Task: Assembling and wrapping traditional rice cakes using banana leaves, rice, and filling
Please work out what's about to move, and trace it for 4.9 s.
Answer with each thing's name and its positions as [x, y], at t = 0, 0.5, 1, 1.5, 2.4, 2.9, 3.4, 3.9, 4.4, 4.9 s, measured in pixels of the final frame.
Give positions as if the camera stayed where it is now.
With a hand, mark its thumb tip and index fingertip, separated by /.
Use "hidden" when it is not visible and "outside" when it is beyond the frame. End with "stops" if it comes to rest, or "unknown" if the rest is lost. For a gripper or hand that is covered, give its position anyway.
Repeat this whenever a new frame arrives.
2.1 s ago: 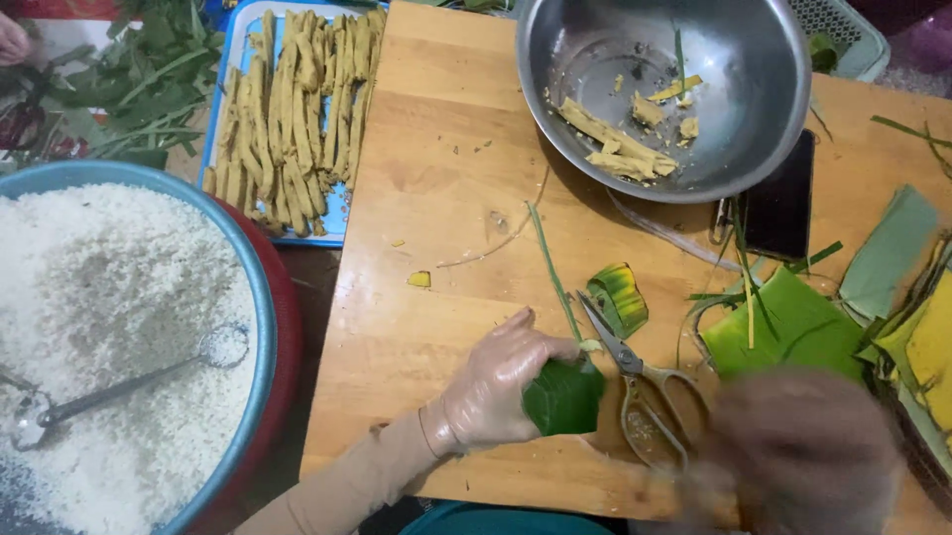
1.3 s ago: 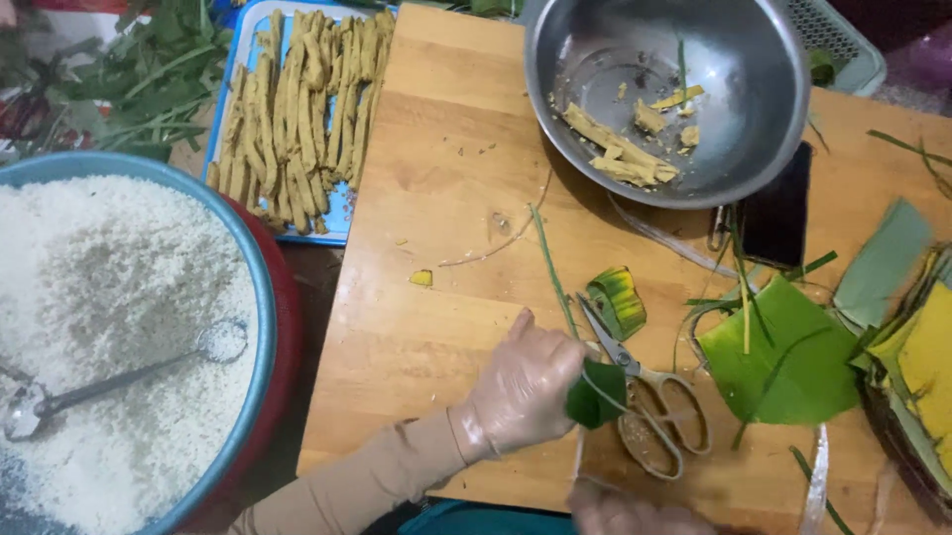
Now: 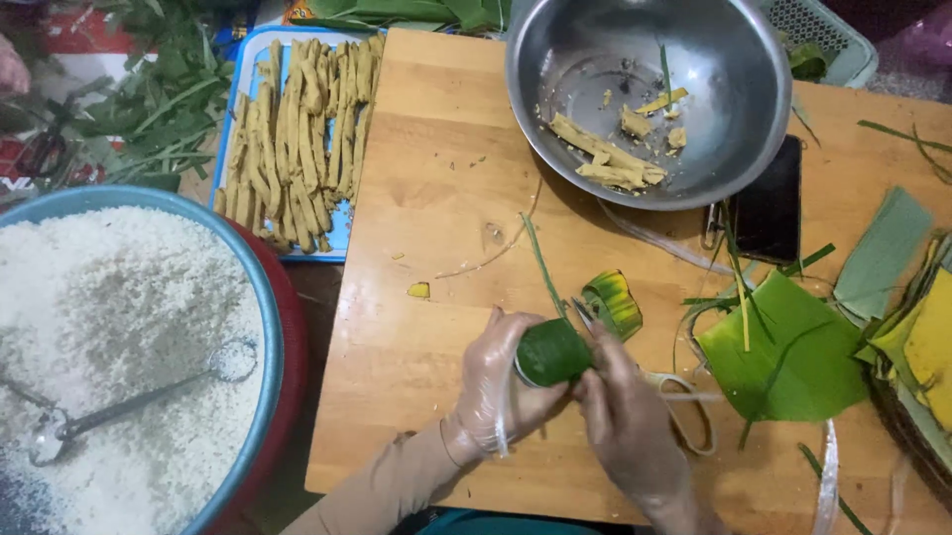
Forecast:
green leaf-wrapped rice cake: [552, 354] [554, 357] [545, 372] [535, 390] [544, 392] [550, 393] [531, 376] [529, 379] [525, 371] [526, 365]
white plastic tying string: [509, 389] [536, 413] hidden hidden hidden hidden hidden [574, 380] [546, 370] [545, 379]
left hand: [580, 372]/[553, 331] [539, 375]/[538, 343] [571, 408]/[579, 372] [550, 408]/[531, 380] [531, 390]/[541, 381] [556, 380]/[541, 373] [544, 396]/[559, 382] [549, 413]/[545, 386] [517, 375]/[519, 368] [532, 388]/[525, 374]
right hand: [591, 384]/[598, 336] [535, 412]/[522, 391] [554, 410]/[554, 425] [538, 386]/[534, 381] [527, 419]/[517, 416] [577, 402]/[567, 433] [538, 416]/[526, 403] [557, 390]/[551, 384] [649, 426]/[655, 392] [545, 411]/[546, 394]

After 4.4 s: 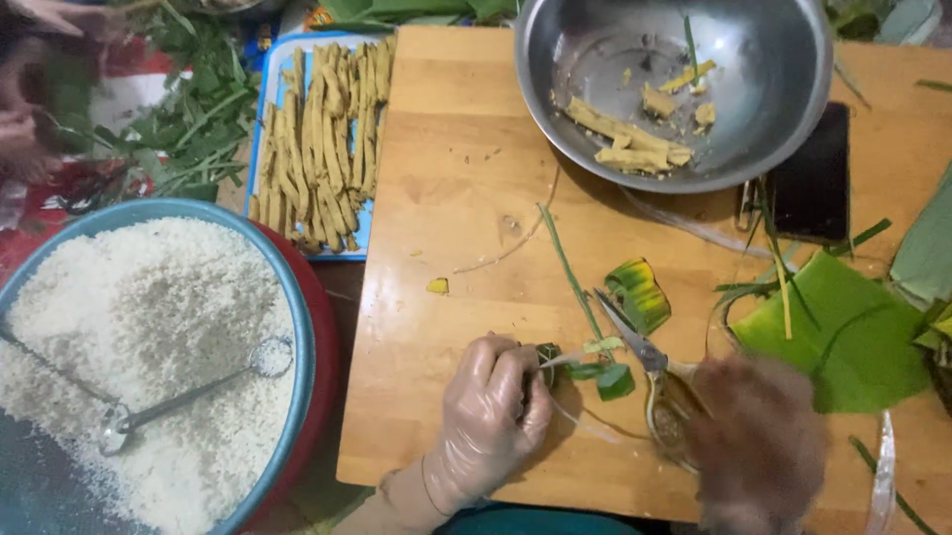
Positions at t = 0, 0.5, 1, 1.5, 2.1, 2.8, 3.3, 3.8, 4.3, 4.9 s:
green leaf-wrapped rice cake: [541, 366] [541, 360] [548, 360] [539, 376] [531, 327] [545, 323] [533, 329] [543, 340] [546, 342] [533, 330]
white plastic tying string: [562, 364] [563, 373] [539, 359] [564, 371] [531, 322] [541, 292] [532, 321] [533, 334] [529, 332] [514, 317]
left hand: [533, 370]/[535, 362] [548, 383]/[541, 369] [551, 389]/[553, 372] [556, 408]/[569, 392] [485, 282]/[510, 258] [538, 322]/[548, 274] [552, 333]/[529, 275] [563, 337]/[530, 289] [558, 329]/[527, 287] [529, 315]/[511, 276]
right hand: [677, 421]/[683, 385] [566, 405]/[567, 389] [566, 394]/[566, 387] [573, 402]/[569, 410] [533, 384]/[543, 318] [561, 362]/[568, 312] [539, 387]/[563, 363] [576, 357]/[572, 328] [589, 339]/[581, 322] [567, 353]/[576, 321]

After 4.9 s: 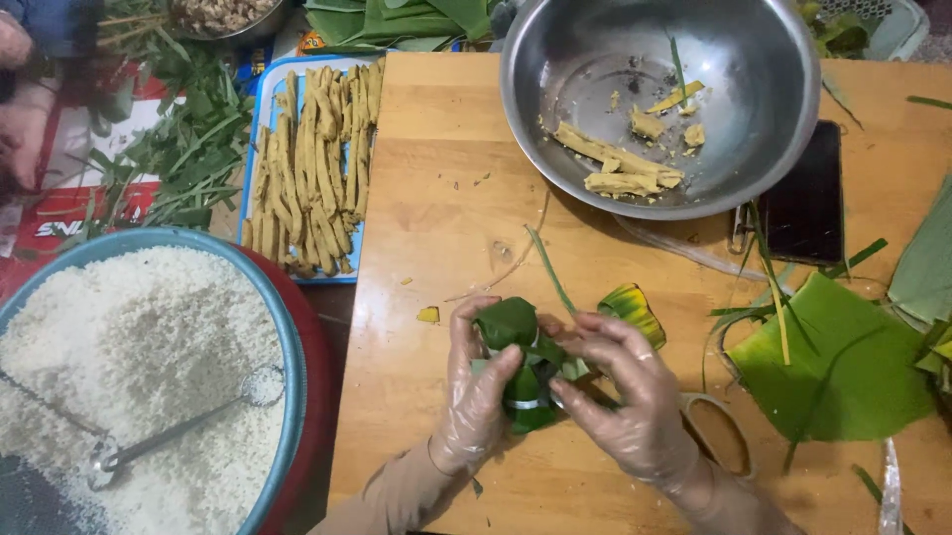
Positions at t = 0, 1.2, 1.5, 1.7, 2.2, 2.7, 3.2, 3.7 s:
green leaf-wrapped rice cake: [521, 363] [547, 367] [543, 374] [543, 369] [504, 348] [538, 357] [450, 329] [548, 422]
white plastic tying string: [501, 349] [541, 333] [539, 338] [542, 341] [501, 313] [544, 340] [542, 373] [540, 400]
black cord: hidden hidden hidden hidden [590, 349] [591, 349] [535, 437] [515, 370]
left hand: [515, 349]/[497, 307] [569, 417]/[537, 288] [563, 420]/[551, 316] [555, 414]/[554, 319] [522, 388]/[515, 297] [570, 415]/[559, 319] [466, 378]/[480, 334] [459, 374]/[424, 312]
right hand: [557, 385]/[565, 351] [571, 376]/[579, 369] [579, 386]/[576, 376] [576, 394]/[577, 380] [673, 375]/[647, 344] [560, 385]/[571, 382] [597, 482]/[610, 491] [542, 456]/[565, 376]

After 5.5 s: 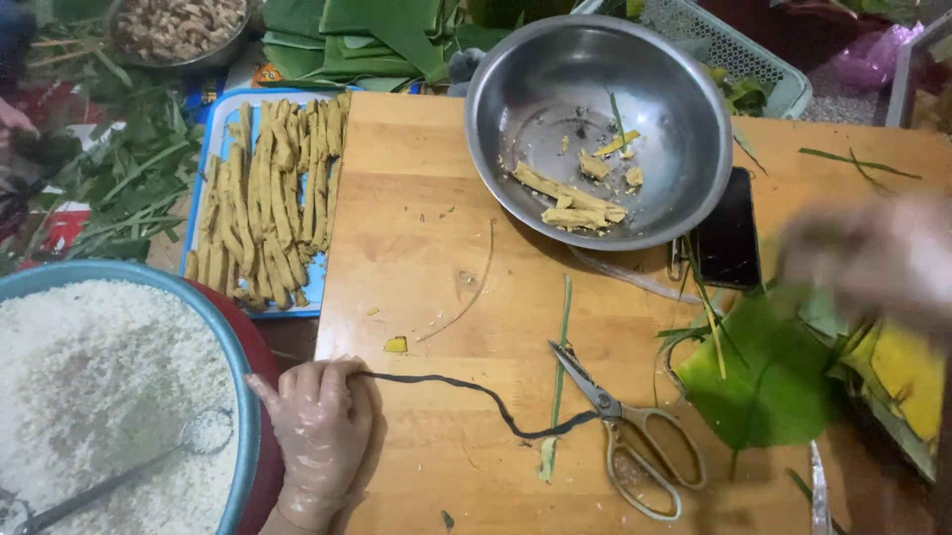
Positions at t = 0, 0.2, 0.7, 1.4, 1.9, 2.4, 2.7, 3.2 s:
yellow and green banana leaf sheets: [904, 372] [904, 372] [904, 372] [904, 372] outside outside outside [854, 377]
left hand: [348, 385]/[358, 372] [352, 386]/[362, 369] [358, 389]/[365, 369] [358, 375]/[361, 384] [443, 399]/[447, 393] unknown
right hand: [788, 261]/[782, 267] outside/[844, 6] [629, 144]/[623, 153] [877, 338]/[875, 330] [876, 394]/[904, 394] [886, 404]/[881, 400] [873, 402]/[869, 404] [740, 499]/[724, 461]

